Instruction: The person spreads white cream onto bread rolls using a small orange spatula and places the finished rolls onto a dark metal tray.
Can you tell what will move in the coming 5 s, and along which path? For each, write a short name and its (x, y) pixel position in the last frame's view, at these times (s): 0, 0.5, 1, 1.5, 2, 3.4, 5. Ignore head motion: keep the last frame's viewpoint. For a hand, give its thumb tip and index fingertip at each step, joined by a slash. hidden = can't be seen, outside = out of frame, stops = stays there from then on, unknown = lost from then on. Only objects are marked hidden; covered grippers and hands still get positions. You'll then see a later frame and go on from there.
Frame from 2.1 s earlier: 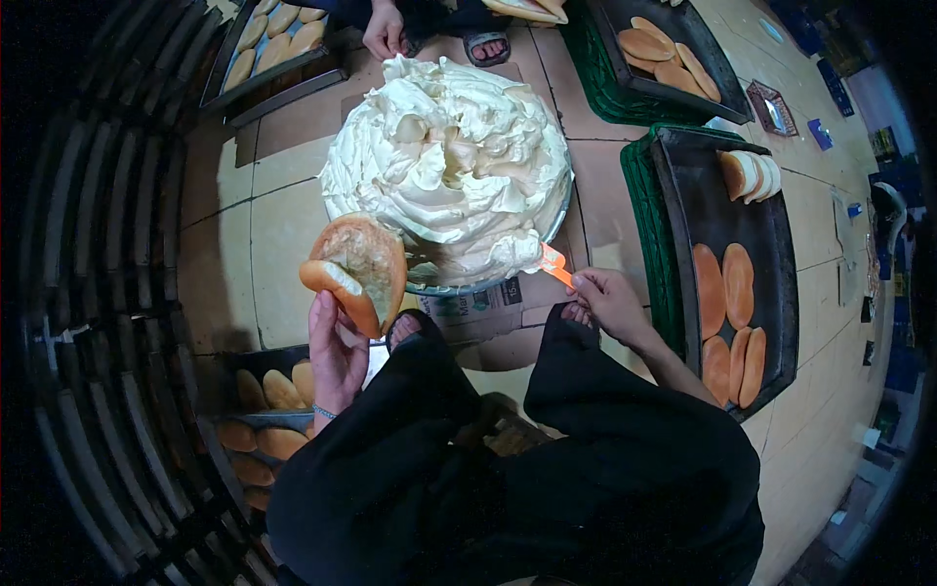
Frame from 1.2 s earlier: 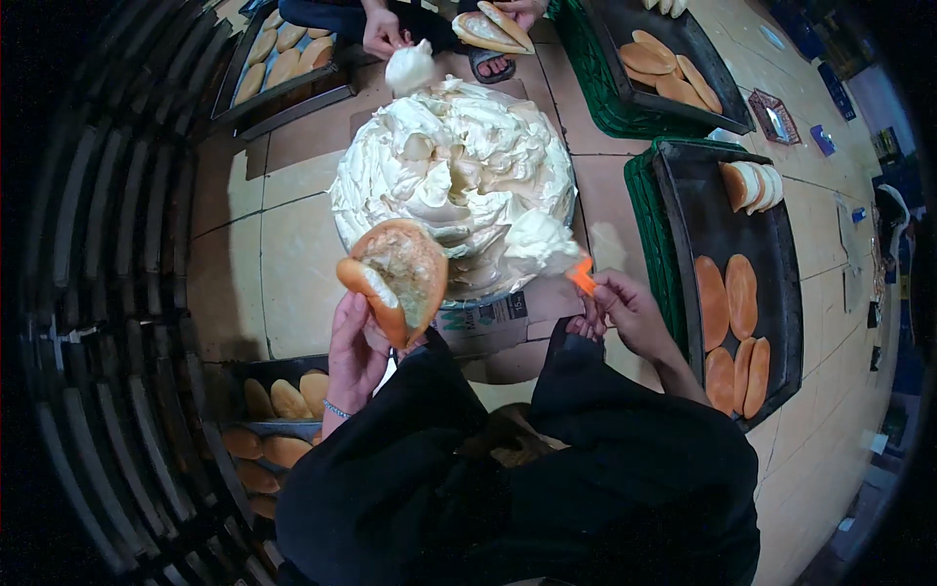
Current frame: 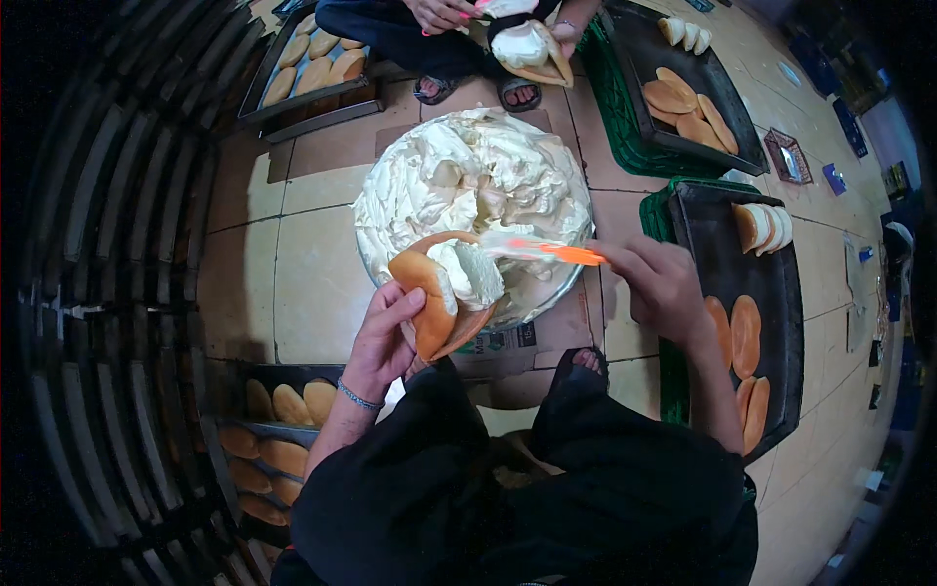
small orange spatula: (553, 252) (480, 294) (492, 240) (523, 264) (468, 301) (496, 245) (520, 243)
oval bread roll: (447, 290) (397, 249) (421, 259) (432, 253) (396, 231) (418, 273) (440, 288)
left hand: (410, 293)/(430, 275) (377, 244)/(397, 229) (389, 250)/(412, 234) (446, 278)/(413, 231) (409, 265)/(387, 210) (395, 260)/(413, 248) (411, 286)/(433, 264)
right hand: (626, 274)/(598, 242) (554, 328)/(525, 293) (566, 287)/(532, 244) (558, 292)/(541, 277) (545, 371)/(510, 327) (581, 275)/(544, 249) (561, 266)/(542, 239)

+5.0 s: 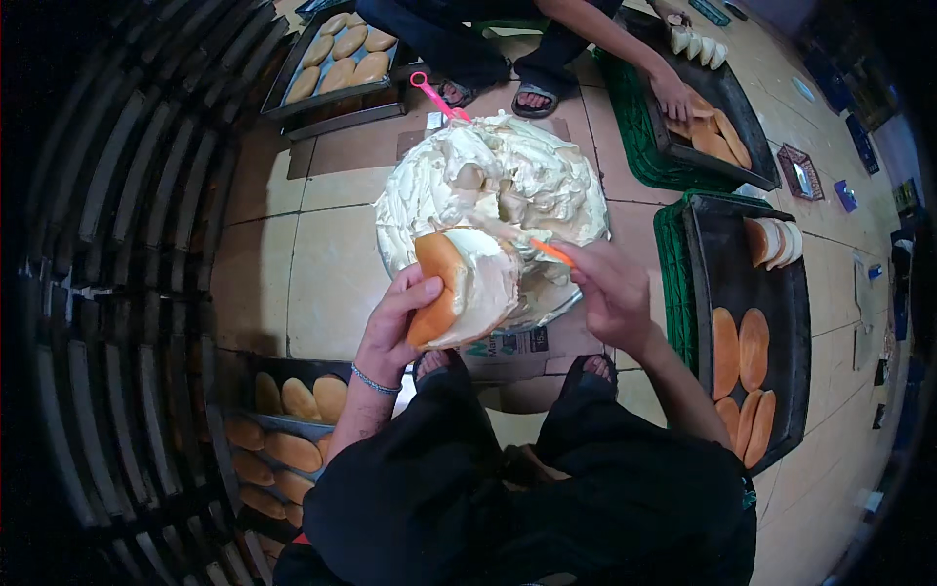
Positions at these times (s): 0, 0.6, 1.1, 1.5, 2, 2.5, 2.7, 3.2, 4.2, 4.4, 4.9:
small orange spatula: (539, 246) (570, 231) (505, 277) (540, 288) (539, 239) (535, 246) (549, 266) (545, 263) (466, 339) (518, 216) (533, 242)
oval bread roll: (460, 287) (450, 288) (427, 259) (428, 245) (444, 285) (447, 296) (440, 283) (446, 271) (405, 235) (419, 252) (413, 253)
left hand: (432, 283)/(453, 264) (411, 282)/(438, 262) (401, 248)/(423, 233) (387, 238)/(413, 220) (408, 282)/(436, 256) (407, 296)/(446, 255) (409, 275)/(437, 251) (417, 267)/(438, 244) (419, 252)/(386, 213) (440, 264)/(408, 227) (434, 274)/(393, 234)
right hand: (577, 270)/(560, 242) (633, 269)/(602, 234) (579, 314)/(544, 280) (585, 318)/(561, 288) (596, 260)/(577, 240) (595, 262)/(573, 241) (614, 279)/(586, 256) (596, 270)/(577, 251) (552, 351)/(524, 327) (569, 270)/(557, 241) (579, 287)/(571, 267)

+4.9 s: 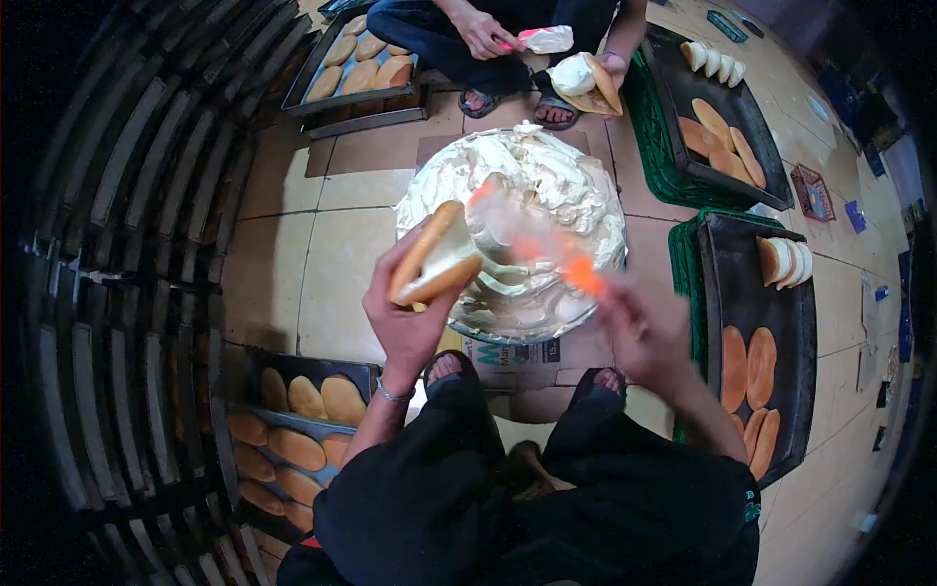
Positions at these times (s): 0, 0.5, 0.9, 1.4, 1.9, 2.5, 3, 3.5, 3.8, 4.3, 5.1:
small orange spatula: (556, 253) (570, 227) stops
oval bread roll: (435, 258) (510, 269) (737, 274) (753, 248) (754, 256) stops
oval bread roll: (760, 366) (760, 366) (760, 366) (760, 366) (760, 367) (792, 365) (692, 320) (604, 313) (578, 337) (577, 327) (581, 284)
left hand: (456, 281)/(417, 238) (511, 303)/(498, 246) (670, 336)/(661, 270) (639, 364)/(644, 317) (635, 368)/(642, 325) (632, 362)/(640, 335) (624, 314)/(628, 282) (555, 304)/(558, 265) (528, 292)/(541, 268) (531, 292)/(540, 256) (533, 308)/(525, 254)
right hand: (600, 300)/(593, 279) (609, 306)/(661, 187) (734, 309)/(790, 281) (747, 263)/(787, 262) (749, 368)/(771, 350) (793, 361)/(791, 355) (707, 334)/(714, 304) (628, 314)/(624, 261) (616, 341)/(602, 298) (616, 346)/(587, 332) (609, 321)/(621, 250)

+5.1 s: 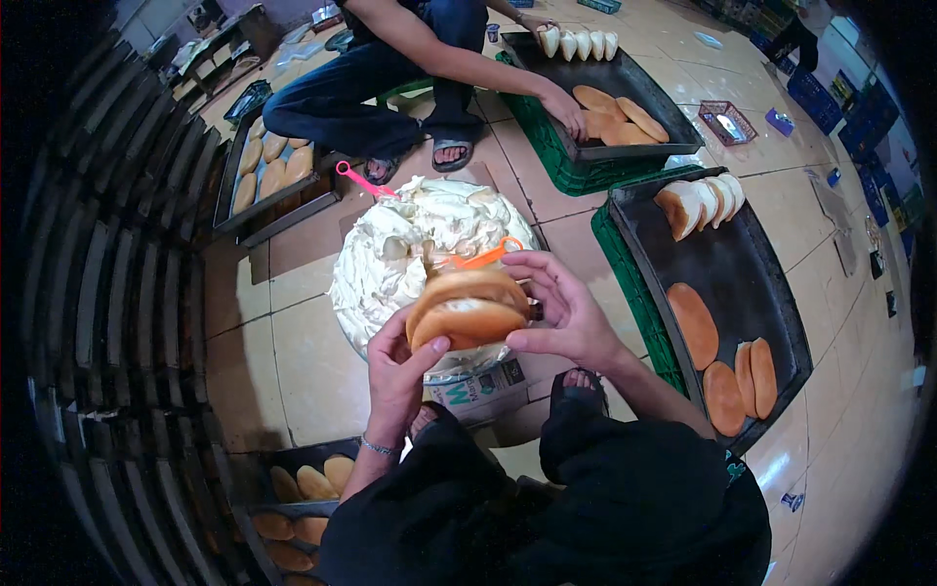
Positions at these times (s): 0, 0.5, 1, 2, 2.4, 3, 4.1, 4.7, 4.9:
small orange spatula: (476, 259) (476, 259) (540, 281) (511, 272) (468, 318) (453, 294) (476, 304) (422, 353) (465, 314)
oval bread roll: (468, 311) (388, 348) (360, 376) (402, 355) (414, 356) (401, 353) (345, 322) (349, 312) (341, 321)
left hand: (448, 344)/(432, 299) (354, 366)/(366, 346) (335, 411)/(344, 379) (351, 362)/(382, 345) (366, 351)/(398, 333) (380, 343)/(394, 325) (354, 337)/(344, 313) (367, 330)/(334, 293) (360, 334)/(325, 300)
right hand: (506, 334)/(504, 267) (473, 273)/(469, 250) (575, 277)/(579, 277) (523, 292)/(513, 290) (497, 322)/(482, 306) (523, 287)/(489, 276) (506, 332)/(486, 312) (483, 384)/(452, 364) (507, 340)/(475, 315)

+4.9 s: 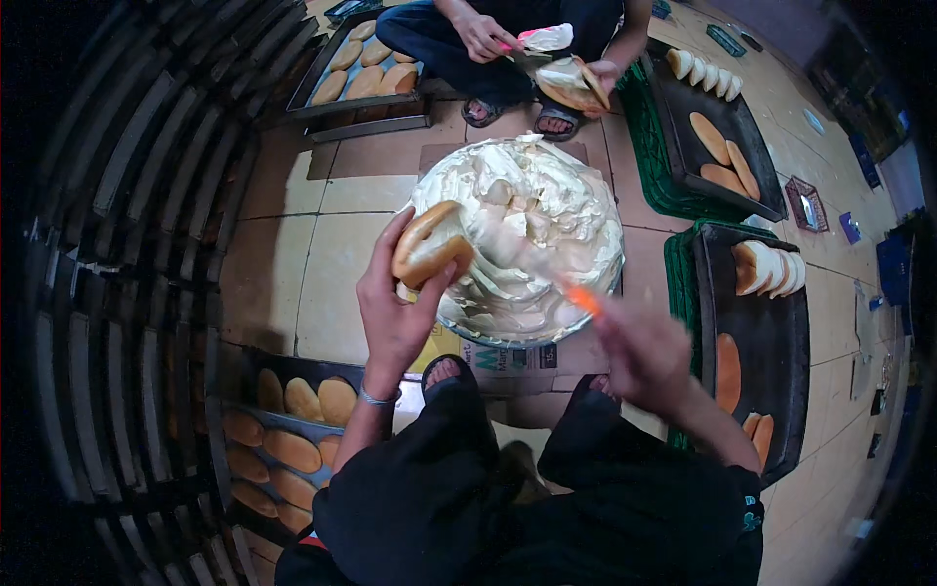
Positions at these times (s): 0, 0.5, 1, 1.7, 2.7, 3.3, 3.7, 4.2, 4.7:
small orange spatula: (564, 287) (564, 244) (588, 269) (638, 355) (532, 334) (546, 323) (537, 306) (591, 251) (591, 251)
oval bread roll: (751, 268) (751, 268) (751, 268) (751, 268) (751, 268) (751, 268) (751, 268) (496, 276) (725, 286)
oval bread roll: (432, 248) (457, 286) (441, 273) (449, 276) (445, 254) (460, 268) (461, 266) (495, 276) (735, 287)
left hand: (441, 269)/(415, 219) (422, 274)/(451, 255) (407, 260)/(438, 245) (427, 290)/(436, 265) (409, 247)/(433, 235) (409, 261)/(451, 243) (421, 256)/(472, 238) (516, 319)/(496, 256) (653, 375)/(652, 301)
right hand: (600, 328)/(587, 293) (605, 269)/(591, 248) (607, 310)/(601, 289) (643, 378)/(645, 356) (588, 355)/(565, 330) (609, 329)/(589, 314) (572, 319)/(557, 301) (608, 249)/(621, 207) (723, 313)/(758, 292)

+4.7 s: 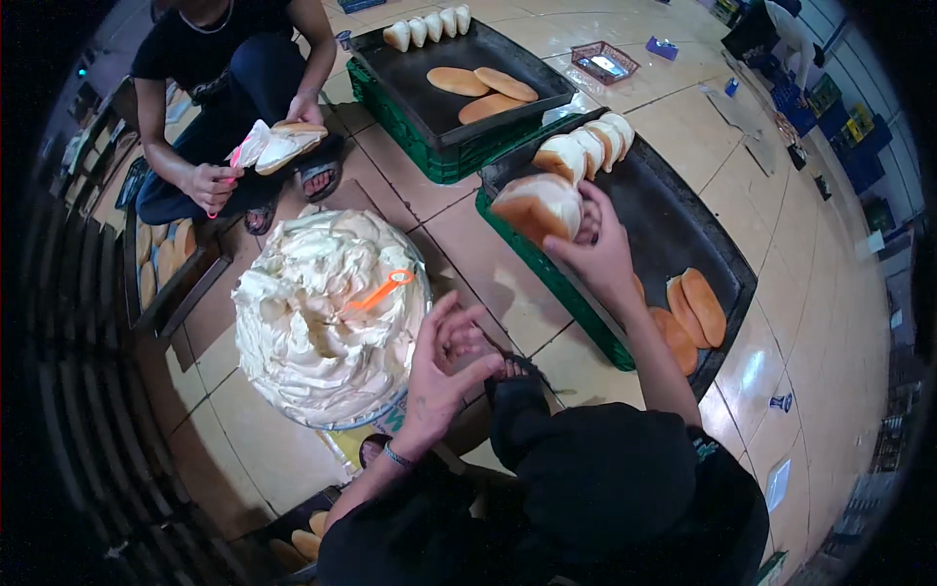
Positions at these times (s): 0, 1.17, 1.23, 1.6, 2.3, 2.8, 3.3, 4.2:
oval bread roll: (537, 209) (538, 182) stops
oval bread roll: (537, 209) (538, 182) stops
oval bread roll: (704, 306) (704, 306) (702, 308) (675, 233) (375, 365) (376, 412) (350, 407) (298, 383)
left hand: (497, 362)/(453, 295) (465, 378)/(446, 334) (465, 378)/(447, 335) (468, 365)/(464, 333) (345, 373)/(348, 349) (333, 384)/(341, 359) (339, 393)/(335, 353) (325, 400)/(301, 365)
right hand: (544, 241)/(572, 190) (695, 310)/(708, 273) (694, 325)/(702, 278) (673, 234)/(661, 220) (401, 355)/(392, 327) (421, 390)/(362, 368) (417, 415)/(368, 393) (359, 397)/(338, 337)

